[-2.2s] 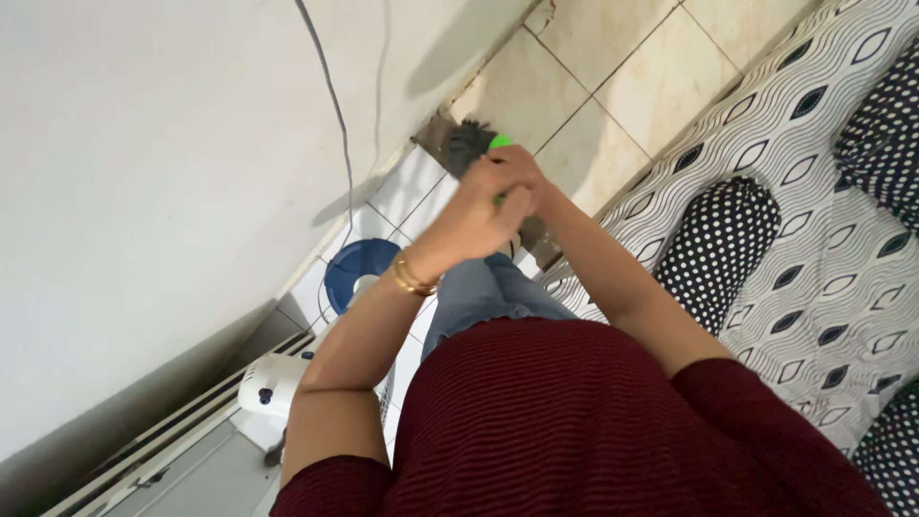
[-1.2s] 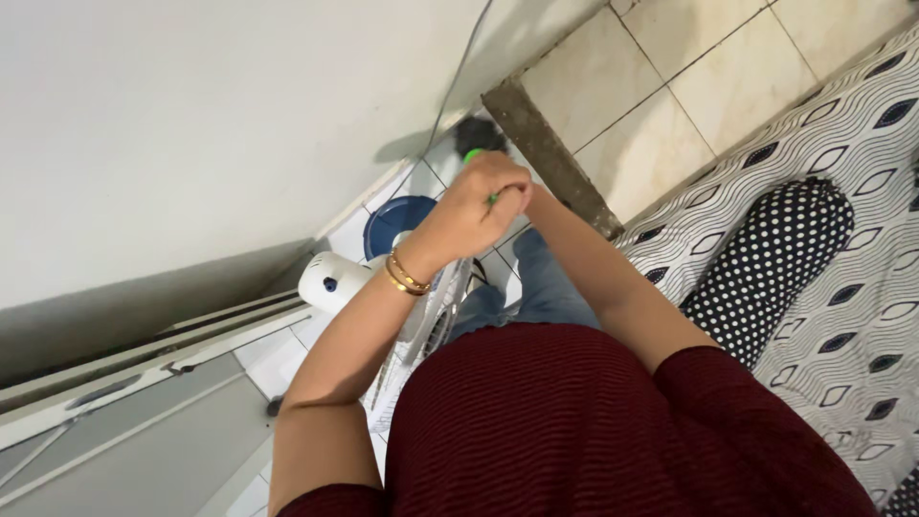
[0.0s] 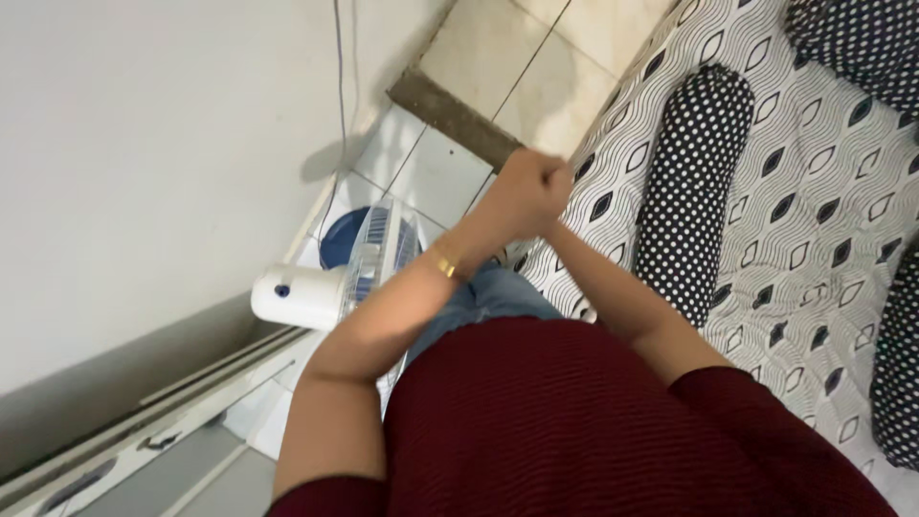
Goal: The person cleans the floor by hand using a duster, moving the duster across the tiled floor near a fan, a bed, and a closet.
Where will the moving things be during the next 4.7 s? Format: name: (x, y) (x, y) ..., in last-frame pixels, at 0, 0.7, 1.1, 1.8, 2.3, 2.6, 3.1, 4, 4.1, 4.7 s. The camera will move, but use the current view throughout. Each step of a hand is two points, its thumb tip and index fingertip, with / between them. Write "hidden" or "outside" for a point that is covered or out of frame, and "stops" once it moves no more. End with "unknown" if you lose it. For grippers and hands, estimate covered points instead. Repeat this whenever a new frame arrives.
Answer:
green-handled mop with grey head: hidden (544, 164) (527, 211) (514, 291) (505, 347) (483, 394) (484, 290) (441, 267) (429, 270) (499, 314)
white standing fan with blue base: (352, 280) (352, 280) (352, 280) (352, 280) (352, 280) (352, 280) (352, 280) (352, 262) (353, 268) (340, 263)
left hand: (565, 166)/(558, 180) (589, 199)/(593, 200) (523, 272)/(526, 282) (487, 448)/(479, 451) (482, 451)/(478, 458) (476, 458)/(474, 465) (494, 429)/(490, 432) (379, 383)/(316, 353) (372, 385)/(306, 349) (336, 394)/(277, 347)
right hand: (501, 189)/(500, 189) (519, 204)/(522, 194) (500, 221)/(502, 226) (456, 318)/(458, 322) (472, 316)/(477, 322) (444, 343)/(447, 345) (486, 300)/(486, 295) (472, 326)/(477, 306) (466, 327)/(468, 307) (581, 379)/(578, 362)

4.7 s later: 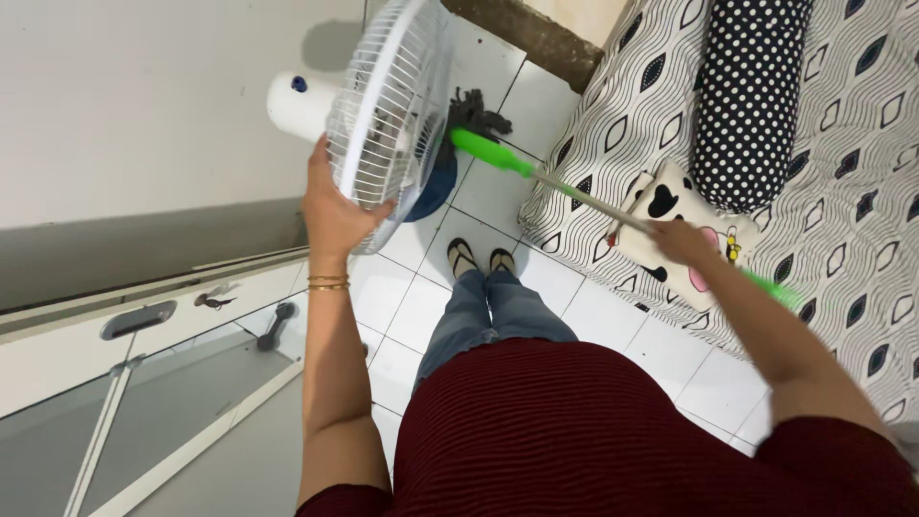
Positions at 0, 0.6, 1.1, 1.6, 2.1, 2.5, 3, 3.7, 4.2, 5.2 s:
green-handled mop with grey head: (553, 182) (521, 187) (491, 163) (538, 208) (552, 182) (514, 198) (397, 296) (255, 255) (225, 271) (219, 255)
white standing fan with blue base: (381, 126) (382, 121) (393, 119) (396, 119) (406, 141) stops
left hand: (393, 200)/(326, 134) (416, 179)/(344, 143) (432, 186)/(365, 151) (438, 190)/(368, 155) (551, 291)/(538, 233) (540, 278)/(528, 291) (380, 401)/(362, 412) (236, 374)/(226, 374) (221, 366)/(207, 373) (200, 343)/(188, 354)
right hand: (651, 238)/(646, 224) (620, 278)/(618, 256) (556, 235)/(554, 223) (613, 340)/(615, 310) (582, 262)/(592, 247) (518, 245)/(518, 218) (393, 303)/(404, 303) (288, 280)/(293, 279) (274, 294)/(278, 289) (271, 275)/(277, 275)

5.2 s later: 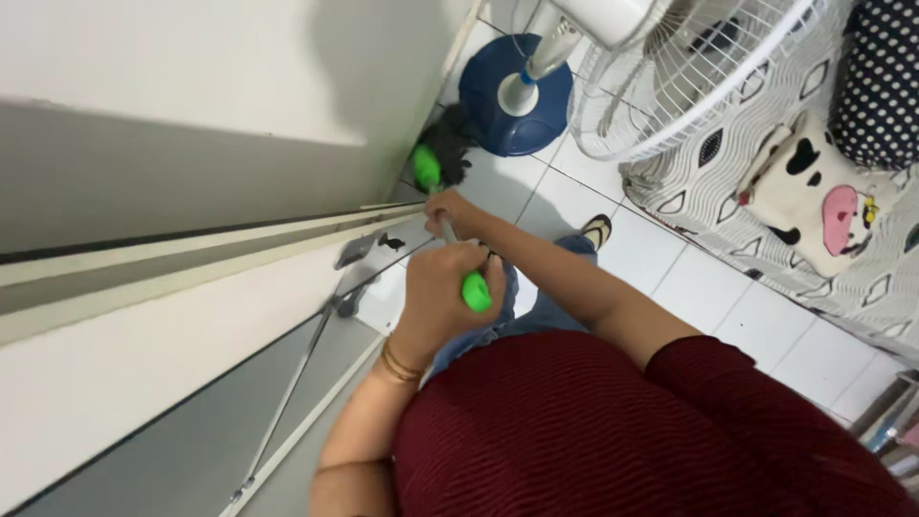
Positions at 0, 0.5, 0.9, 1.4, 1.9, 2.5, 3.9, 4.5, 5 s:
green-handled mop with grey head: (432, 184) (593, 220) (601, 229) (617, 264) (837, 384) (697, 342) (802, 453) outside outside
left hand: (499, 265)/(482, 279) (606, 338)/(591, 332) (591, 307)/(577, 309) (696, 399)/(696, 388) (804, 452)/(799, 443) (790, 465)/(787, 455) outside outside outside
right hand: (436, 220)/(442, 220) (565, 248)/(563, 249) (536, 246)/(548, 246) (586, 289)/(582, 288) (742, 350)/(749, 357) (608, 340)/(615, 332) (722, 423)/(727, 409) outside (896, 484)/(908, 477)

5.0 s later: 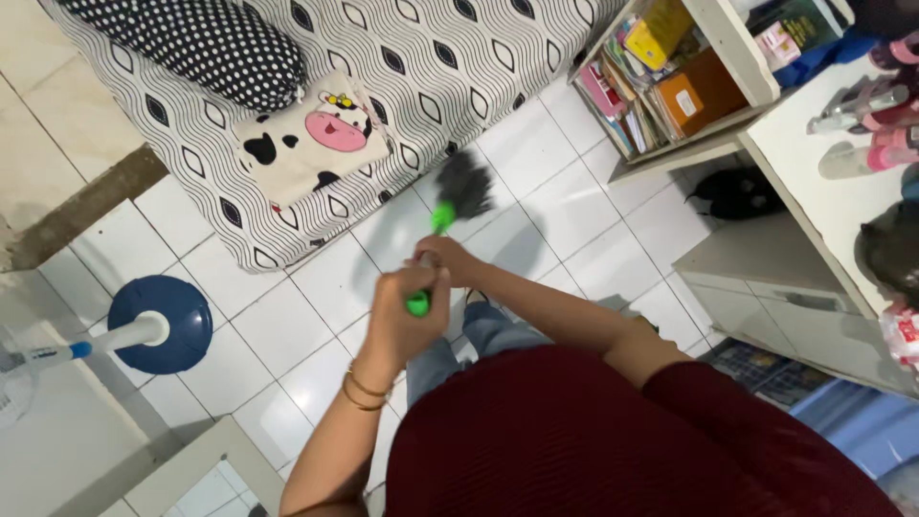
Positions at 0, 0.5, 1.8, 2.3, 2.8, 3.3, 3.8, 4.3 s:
green-handled mop with grey head: (439, 225) (474, 241) (513, 220) (524, 215) (310, 379) (472, 273) (484, 330) (630, 288)
left hand: (451, 272)/(445, 290) (574, 306)/(564, 307) (573, 297)/(569, 294) (469, 316)/(467, 320) (359, 433)/(358, 430) (457, 396)/(444, 396) (504, 412)/(497, 415) (713, 373)/(698, 364)
right hand: (429, 275)/(427, 261) (490, 257)/(492, 256) (506, 251)/(511, 250) (481, 244)/(487, 246) (333, 382)/(342, 374) (450, 283)/(461, 288) (463, 318)/(466, 313) (600, 277)/(599, 277)

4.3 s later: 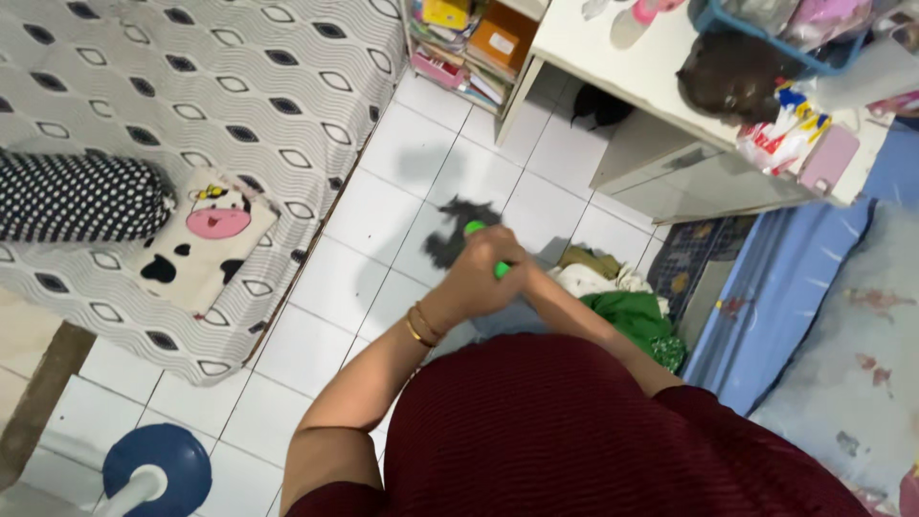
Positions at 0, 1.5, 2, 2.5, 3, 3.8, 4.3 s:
green-handled mop with grey head: (475, 231) (620, 138) (613, 183) (665, 222) (527, 160) (600, 204) (408, 208)
left hand: (526, 272)/(518, 270) (619, 199)/(609, 200) (689, 243)/(688, 241) (618, 264)/(614, 266) (601, 238)/(589, 234) (561, 214)/(556, 227) (462, 224)/(459, 230)
right hand: (475, 233)/(475, 233) (580, 154)/(584, 168) (577, 213)/(572, 220) (590, 244)/(600, 243) (489, 215)/(500, 212) (540, 226)/(541, 224) (403, 249)/(407, 251)

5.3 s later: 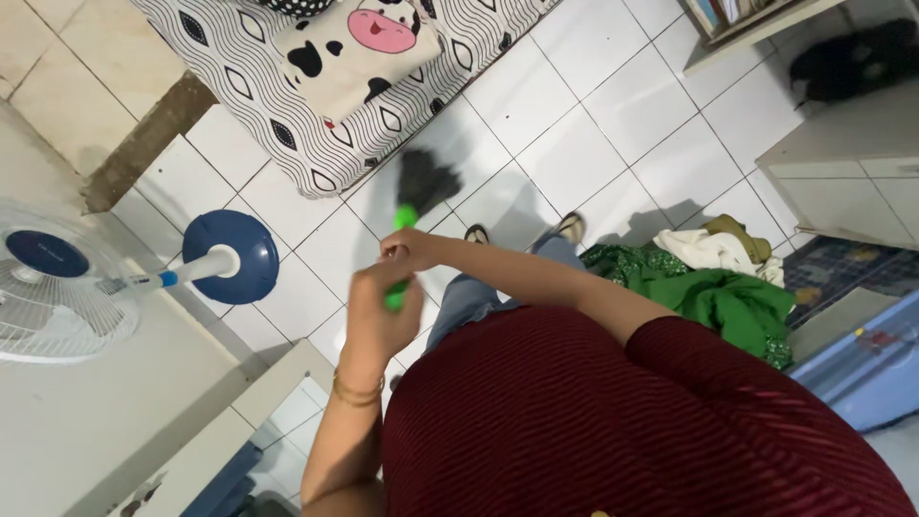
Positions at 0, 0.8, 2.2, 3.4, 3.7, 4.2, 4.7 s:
green-handled mop with grey head: (405, 223) (607, 129) (714, 251) (649, 243) (479, 254) (517, 382) (359, 347)
left hand: (415, 279)/(418, 277) (561, 224)/(553, 225) (707, 283)/(687, 285) (583, 317)/(575, 318) (500, 396)/(491, 391) (439, 450)/(428, 442) (341, 476)/(325, 476)
right hand: (386, 267)/(391, 260) (563, 154)/(569, 151) (638, 235)/(645, 235) (548, 248)/(556, 245) (445, 265)/(455, 271) (476, 339)/(476, 349) (358, 329)/(361, 329)

